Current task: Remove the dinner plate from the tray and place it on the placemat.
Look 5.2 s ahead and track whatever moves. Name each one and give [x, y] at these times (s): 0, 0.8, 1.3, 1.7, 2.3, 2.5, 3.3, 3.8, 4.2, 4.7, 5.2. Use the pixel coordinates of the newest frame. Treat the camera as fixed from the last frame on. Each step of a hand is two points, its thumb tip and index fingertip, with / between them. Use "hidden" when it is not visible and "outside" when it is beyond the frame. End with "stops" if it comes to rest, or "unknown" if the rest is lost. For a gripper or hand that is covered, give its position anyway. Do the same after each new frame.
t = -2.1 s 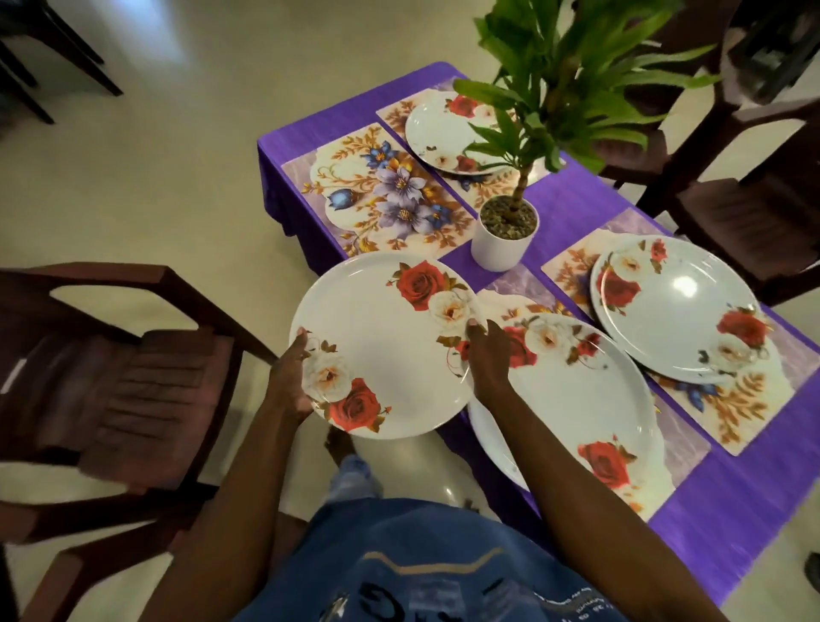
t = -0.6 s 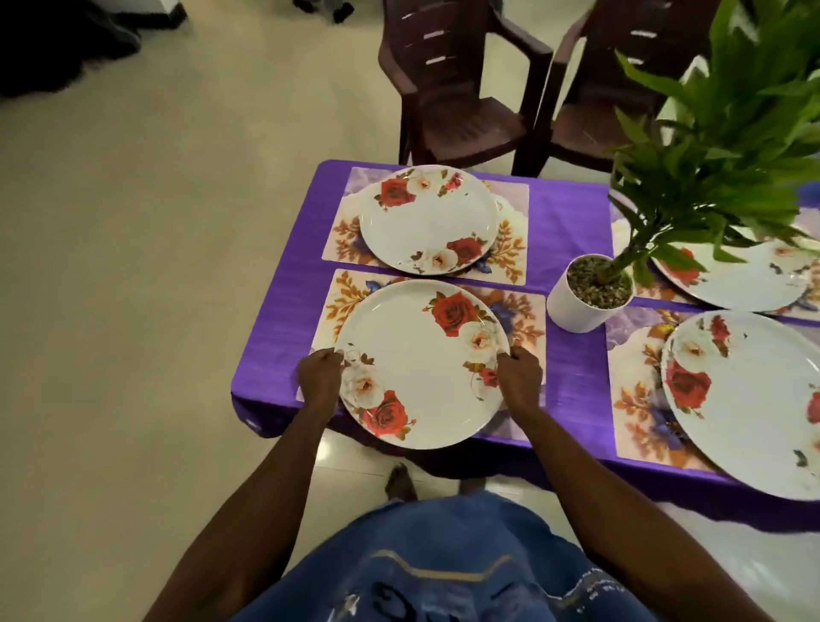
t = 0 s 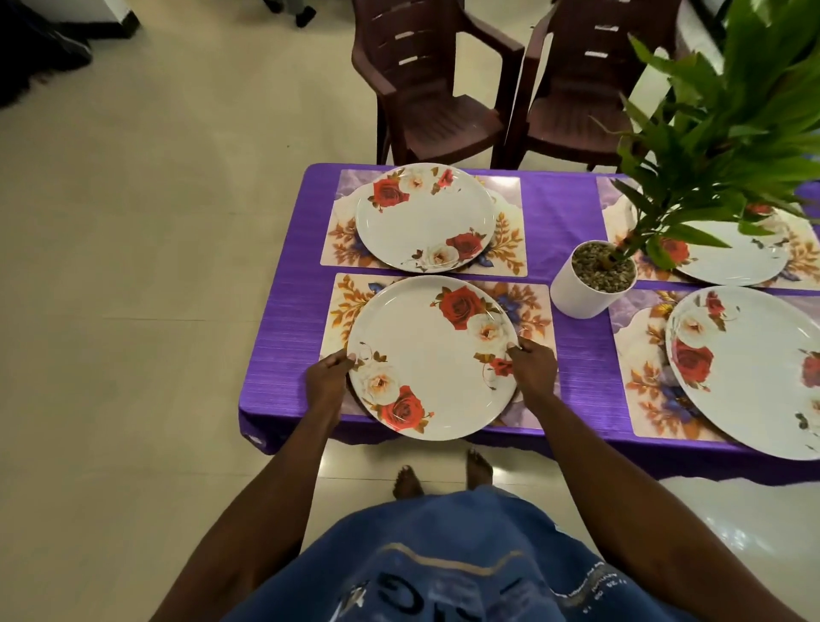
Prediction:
white rose-patterned dinner plate: [756, 372] [756, 372] [756, 372] [756, 372] [756, 372] [756, 372] [756, 372] [756, 374] [743, 372] [717, 371] [712, 370]
left hand: [352, 360]/[349, 355] [351, 356]/[347, 353] [353, 354]/[349, 350] [352, 353]/[349, 351] [454, 347]/[448, 344] [543, 368]/[538, 369] [776, 400]/[771, 398] [714, 343]/[699, 328] [677, 353]/[656, 353] [660, 353]/[641, 352] [665, 351]/[641, 347]
right hand: [513, 344]/[512, 343] [512, 342]/[513, 337] [513, 339]/[511, 337] [509, 356]/[506, 343] [544, 372]/[545, 364] [597, 397]/[590, 395] outside outside outside outside/[819, 357] outside/[819, 353]

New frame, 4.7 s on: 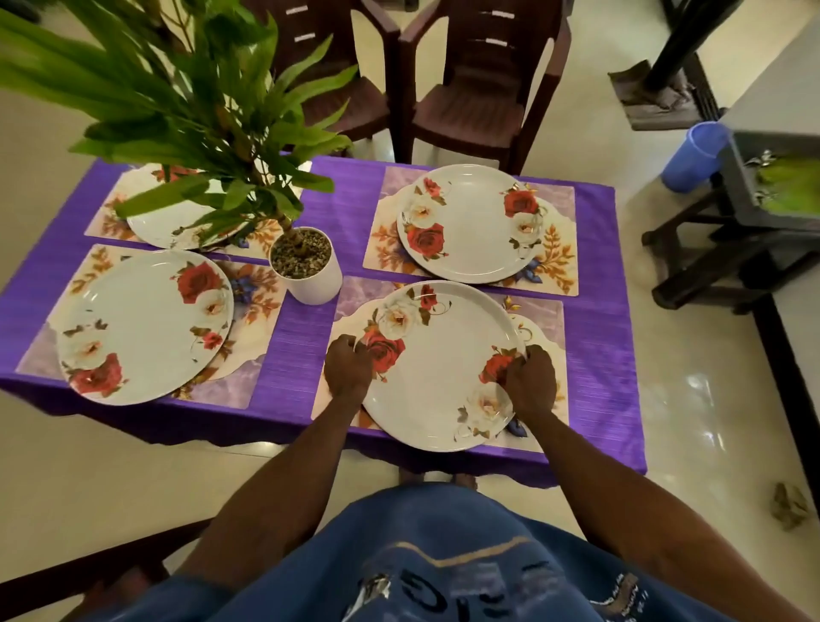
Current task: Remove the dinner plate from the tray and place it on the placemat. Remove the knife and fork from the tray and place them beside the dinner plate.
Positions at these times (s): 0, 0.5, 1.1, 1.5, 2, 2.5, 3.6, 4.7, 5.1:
steel table knife: hidden hidden hidden hidden hidden hidden outside [808, 208] [808, 208]
left hand: [358, 342]/[354, 340] [359, 340]/[347, 335] [527, 353]/[522, 346] [740, 404]/[736, 400] outside/[808, 391] [811, 235]/[798, 241] [791, 204]/[776, 207] [781, 216]/[767, 224] [785, 219]/[769, 225]
right hand: [510, 361]/[517, 357] [517, 356]/[521, 354] [604, 378]/[609, 371] [789, 435]/[791, 427] outside outside outside outside outside

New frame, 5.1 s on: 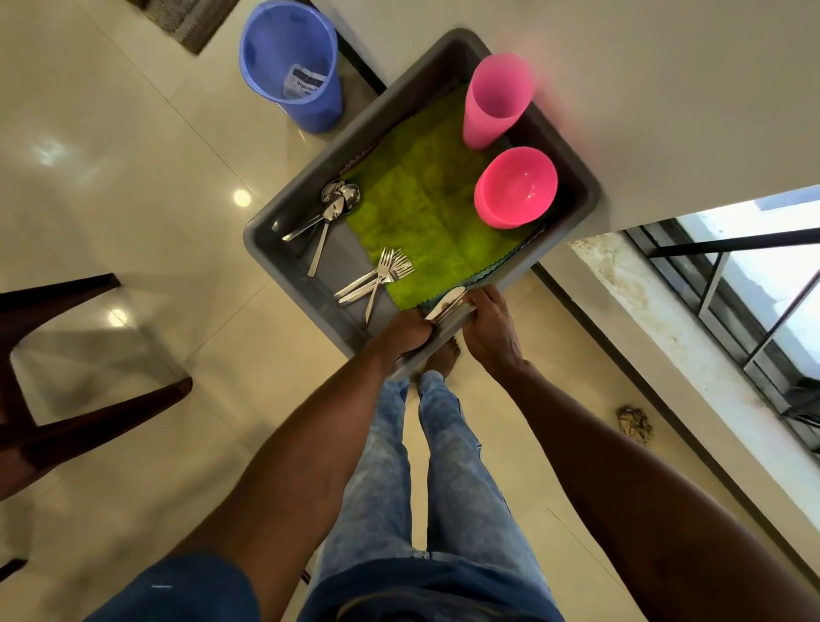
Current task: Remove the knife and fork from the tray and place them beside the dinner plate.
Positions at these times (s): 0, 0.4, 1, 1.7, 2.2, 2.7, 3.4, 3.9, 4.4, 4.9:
steel table knife: [439, 309] [441, 313] [433, 329] [416, 354] [195, 524] outside outside outside outside outside
left hand: [429, 321]/[420, 332] [445, 323]/[435, 325] [442, 358]/[431, 328] [417, 373]/[421, 367] [220, 462]/[247, 476] outside outside outside outside outside
right hand: [475, 315]/[468, 299] [484, 310]/[471, 298] [478, 308]/[472, 299] [486, 331]/[470, 326] [297, 397]/[290, 415] outside outside outside outside outside

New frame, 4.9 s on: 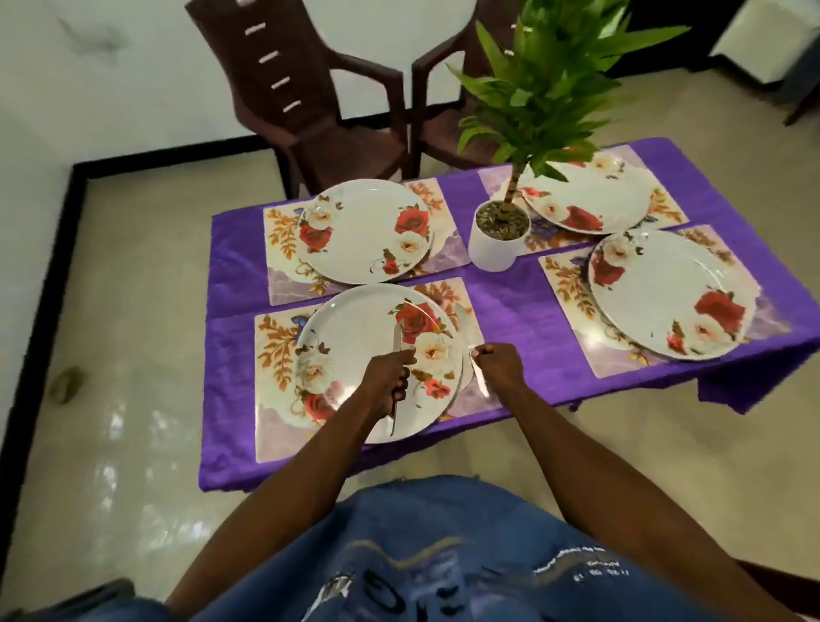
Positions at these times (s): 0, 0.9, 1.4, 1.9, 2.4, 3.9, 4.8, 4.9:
steel table knife: hidden hidden hidden hidden hidden [761, 301] [739, 281] [739, 280]
steel table knife: [395, 375] [398, 385] [397, 388] [391, 391] [384, 391] [738, 292] [726, 255] [727, 255]
left hand: [415, 359]/[414, 365] [413, 366]/[413, 373] [414, 368]/[411, 375] [406, 371]/[405, 379] [400, 371]/[400, 380] [767, 294]/[752, 300] [746, 248]/[730, 253] [748, 248]/[731, 255]
right hand: [473, 353]/[472, 363] [477, 352]/[479, 356] [476, 351]/[478, 354] [465, 348]/[475, 353] [460, 352]/[480, 346] [767, 303]/[755, 303] [741, 284]/[750, 287] [742, 284]/[749, 286]

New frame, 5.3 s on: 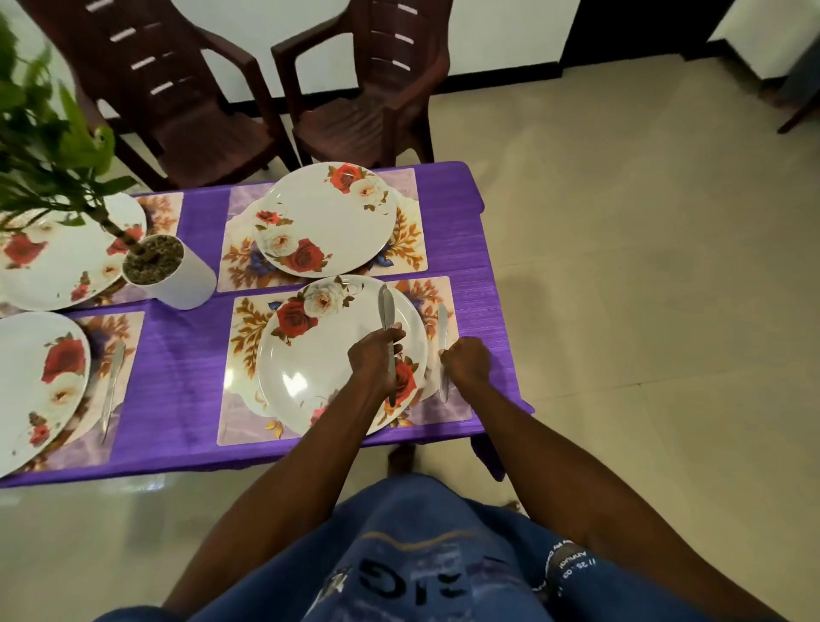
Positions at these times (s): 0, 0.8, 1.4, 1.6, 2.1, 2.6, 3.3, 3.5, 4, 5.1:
steel table knife: hidden hidden hidden hidden [512, 106] [428, 113] [304, 123] [278, 157] [231, 203] [240, 221]
steel table knife: [389, 340] [526, 364] [577, 225] [567, 172] [496, 102] [470, 87] [333, 127] [324, 155] [264, 167] [272, 168]
left hand: [410, 333]/[397, 336] [518, 354]/[531, 348] [581, 217]/[578, 222] [567, 165]/[563, 168] [498, 98]/[493, 111] [447, 85]/[451, 92] [319, 145]/[323, 137] [313, 178]/[313, 170] [262, 197]/[261, 187] [276, 196]/[269, 193]
right hand: [442, 350]/[450, 353] [556, 343]/[553, 350] [605, 221]/[598, 224] [583, 167]/[576, 172] [505, 98]/[504, 102] [452, 87]/[454, 84] [317, 125]/[316, 126] [283, 158]/[286, 164] [231, 207]/[234, 211] [234, 224]/[235, 227]

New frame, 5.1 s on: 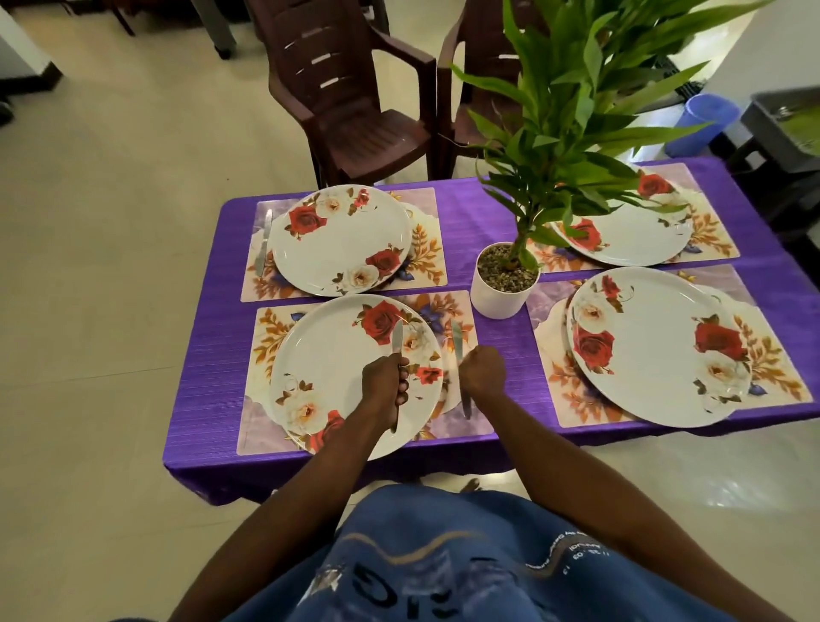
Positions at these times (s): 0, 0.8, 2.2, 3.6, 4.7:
steel table knife: [461, 369] [465, 353] [465, 353] hidden hidden
steel table knife: [396, 375] [532, 367] [777, 337] outside hidden
left hand: [400, 363]/[409, 367] [521, 356]/[523, 355] [727, 312]/[738, 319] outside outside
right hand: [466, 363]/[467, 364] [551, 354]/[548, 360] [766, 335]/[756, 340] outside outside

